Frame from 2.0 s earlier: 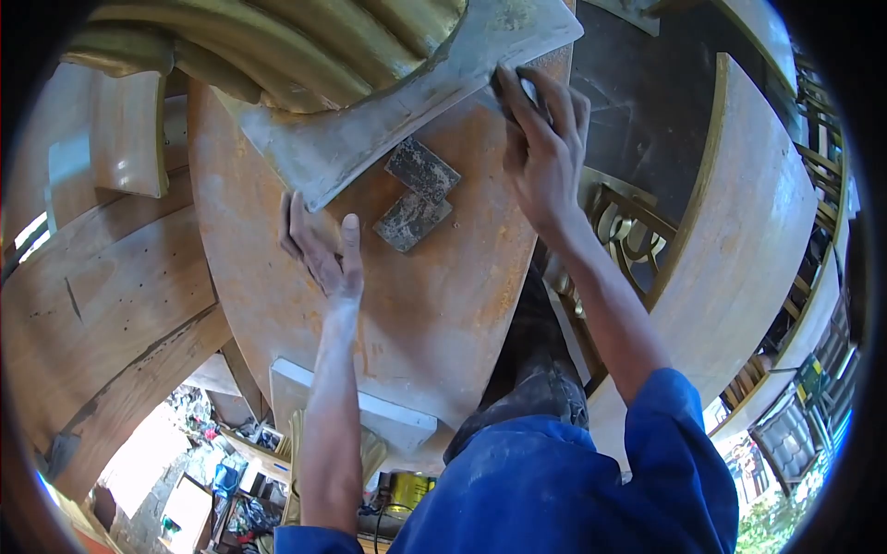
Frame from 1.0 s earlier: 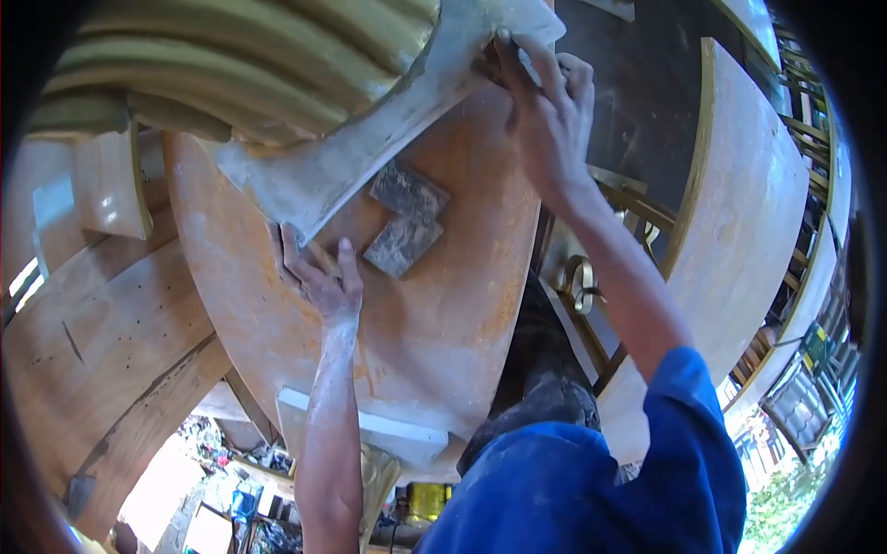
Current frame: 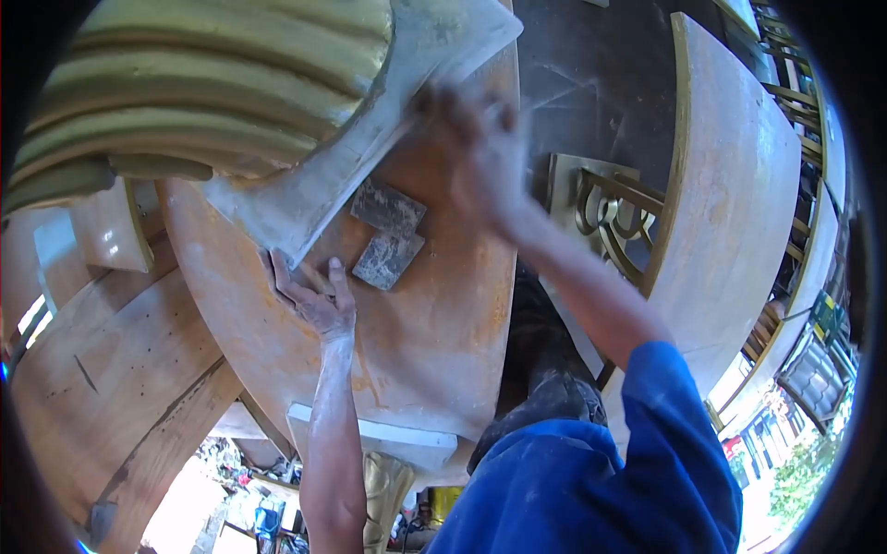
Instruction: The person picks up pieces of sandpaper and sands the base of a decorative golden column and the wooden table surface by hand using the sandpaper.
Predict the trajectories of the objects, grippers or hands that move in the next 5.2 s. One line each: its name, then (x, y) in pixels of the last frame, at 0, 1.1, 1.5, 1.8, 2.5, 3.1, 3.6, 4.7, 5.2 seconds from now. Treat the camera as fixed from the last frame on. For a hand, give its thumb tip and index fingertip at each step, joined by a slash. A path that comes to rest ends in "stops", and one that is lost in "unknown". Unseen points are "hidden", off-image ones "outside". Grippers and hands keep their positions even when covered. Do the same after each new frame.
folded sandpaper with tan printed backing: (430, 105) (499, 43) (446, 86) (469, 71) (453, 80) (386, 143) (411, 107) (429, 175) (444, 100)
right hand: (471, 131)/(449, 102) (487, 96)/(469, 53) (449, 130)/(438, 87) (412, 179)/(396, 144) (430, 147)/(412, 109) (412, 183)/(382, 152) (434, 135)/(400, 108) (462, 195)/(431, 152) (449, 115)/(451, 103)

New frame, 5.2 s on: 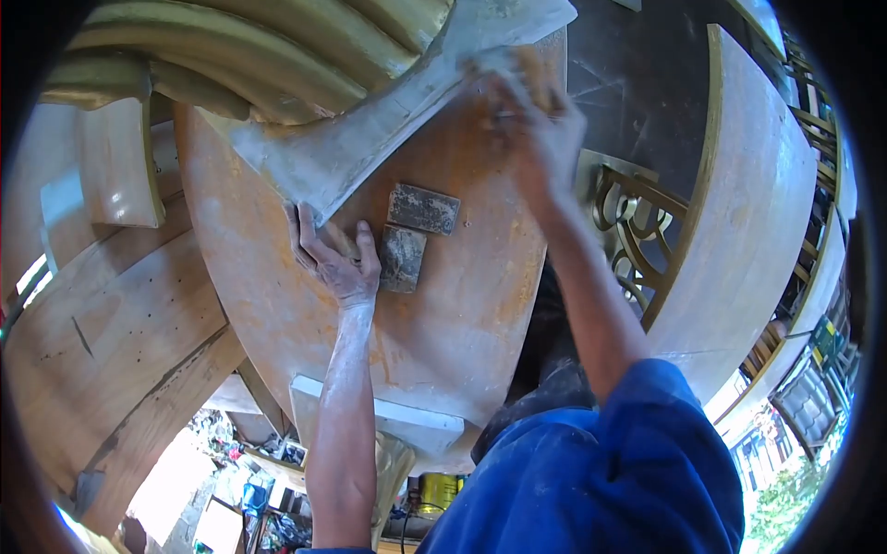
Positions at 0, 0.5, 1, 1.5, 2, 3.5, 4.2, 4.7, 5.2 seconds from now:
folded sandpaper with tan printed backing: (499, 69) (468, 85) (422, 121) (493, 61) (436, 113) (498, 74) (494, 70) (480, 73) (513, 60)
right hand: (504, 83)/(504, 74) (450, 99)/(454, 90) (401, 131)/(412, 120) (483, 61)/(487, 65) (428, 114)/(432, 110) (504, 109)/(487, 55) (503, 104)/(485, 59) (539, 74)/(534, 23) (538, 70)/(532, 34)

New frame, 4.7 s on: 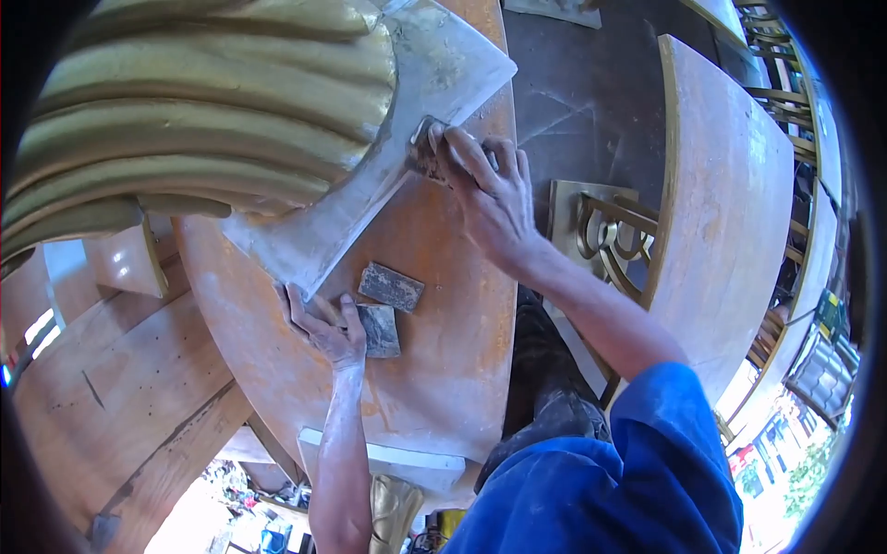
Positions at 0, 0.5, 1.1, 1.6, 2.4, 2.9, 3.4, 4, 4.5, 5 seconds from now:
folded sandpaper with tan printed backing: (428, 150) (458, 131) (463, 118) (352, 319) (386, 246) (445, 175) (399, 193) (382, 209) (404, 183) (407, 172)
right hand: (485, 139)/(472, 91) (484, 135)/(472, 101) (444, 172)/(429, 137) (395, 302)/(369, 286) (408, 270)/(389, 246) (409, 191)/(406, 180) (418, 177)/(419, 152) (391, 184)/(398, 185) (440, 195)/(411, 178) (472, 143)/(443, 120)

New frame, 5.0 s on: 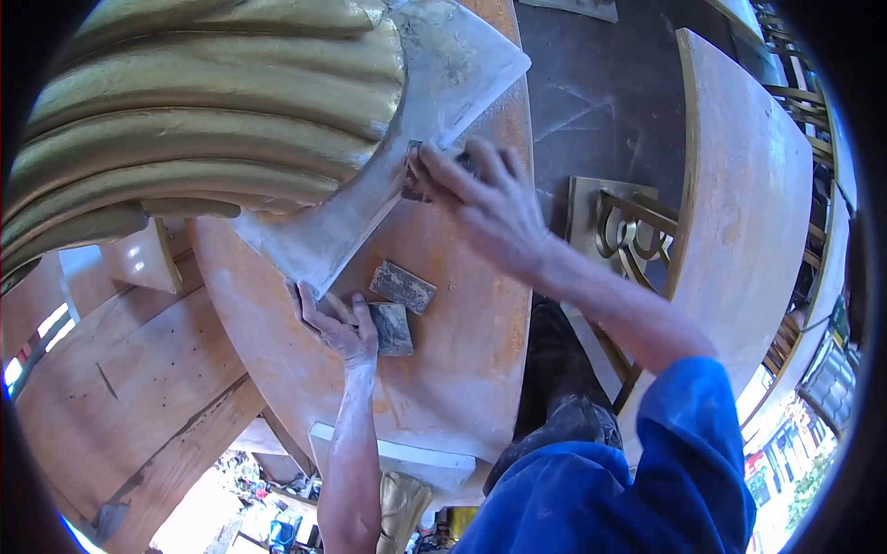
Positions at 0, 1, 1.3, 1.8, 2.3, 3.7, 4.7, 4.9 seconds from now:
folded sandpaper with tan printed backing: (419, 170) (436, 53) (437, 53) (434, 57) (410, 184) (431, 129) (505, 115) (390, 222)
right hand: (486, 140)/(455, 117) (464, 103)/(432, 88) (462, 84)/(426, 72) (463, 86)/(422, 85) (438, 176)/(390, 156) (428, 183)/(399, 157) (484, 169)/(463, 134) (403, 235)/(376, 212)

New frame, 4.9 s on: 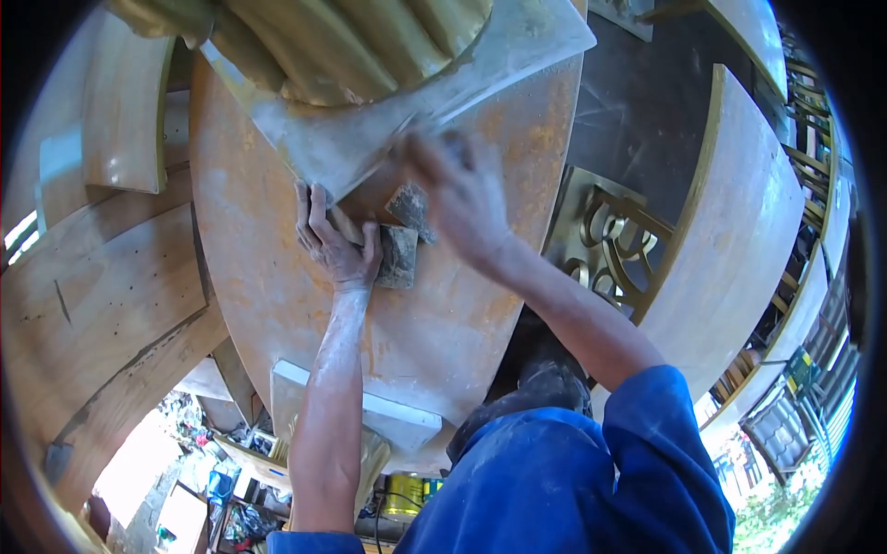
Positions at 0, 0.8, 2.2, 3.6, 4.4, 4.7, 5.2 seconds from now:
folded sandpaper with tan printed backing: (416, 150) (494, 217) (451, 273) stops
left hand: (371, 218)/(321, 189) (504, 253)/(479, 201) (382, 380)/(377, 378) (454, 374)/(425, 374) (445, 370)/(424, 392) (442, 371)/(423, 390) (444, 372)/(409, 364)
right hand: (445, 155)/(429, 123) (522, 225)/(510, 227) (675, 250)/(691, 218) (743, 178)/(752, 163) (736, 196)/(728, 187) (736, 193)/(730, 184) (745, 179)/(762, 169)

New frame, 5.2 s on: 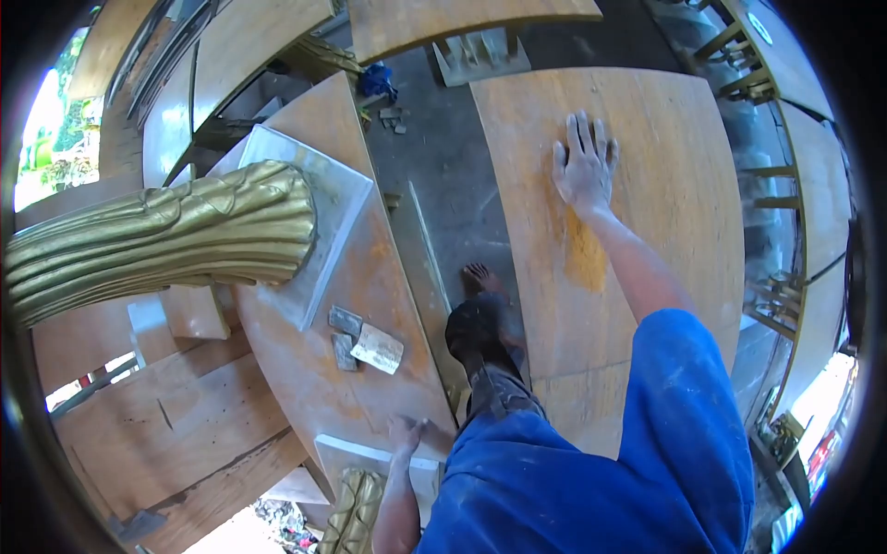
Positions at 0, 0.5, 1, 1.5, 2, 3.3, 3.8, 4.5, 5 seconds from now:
light blue-gray sandpaper piece: hidden hidden hidden outside outside (319, 191) (325, 226) (325, 236) (329, 215)
left hand: (425, 422)/(403, 422) (423, 428)/(412, 428) (413, 314)/(413, 320) (400, 313)/(398, 314) (406, 312)/(404, 312) (325, 210)/(329, 207) (336, 263)/(329, 242) (332, 267)/(326, 240) (341, 240)/(335, 210)
right hand: (559, 148)/(572, 120) (555, 147)/(566, 115) (558, 143)/(565, 114) outside outside (346, 197)/(348, 203) (475, 108)/(476, 85) (476, 103)/(480, 76) (481, 104)/(481, 76)

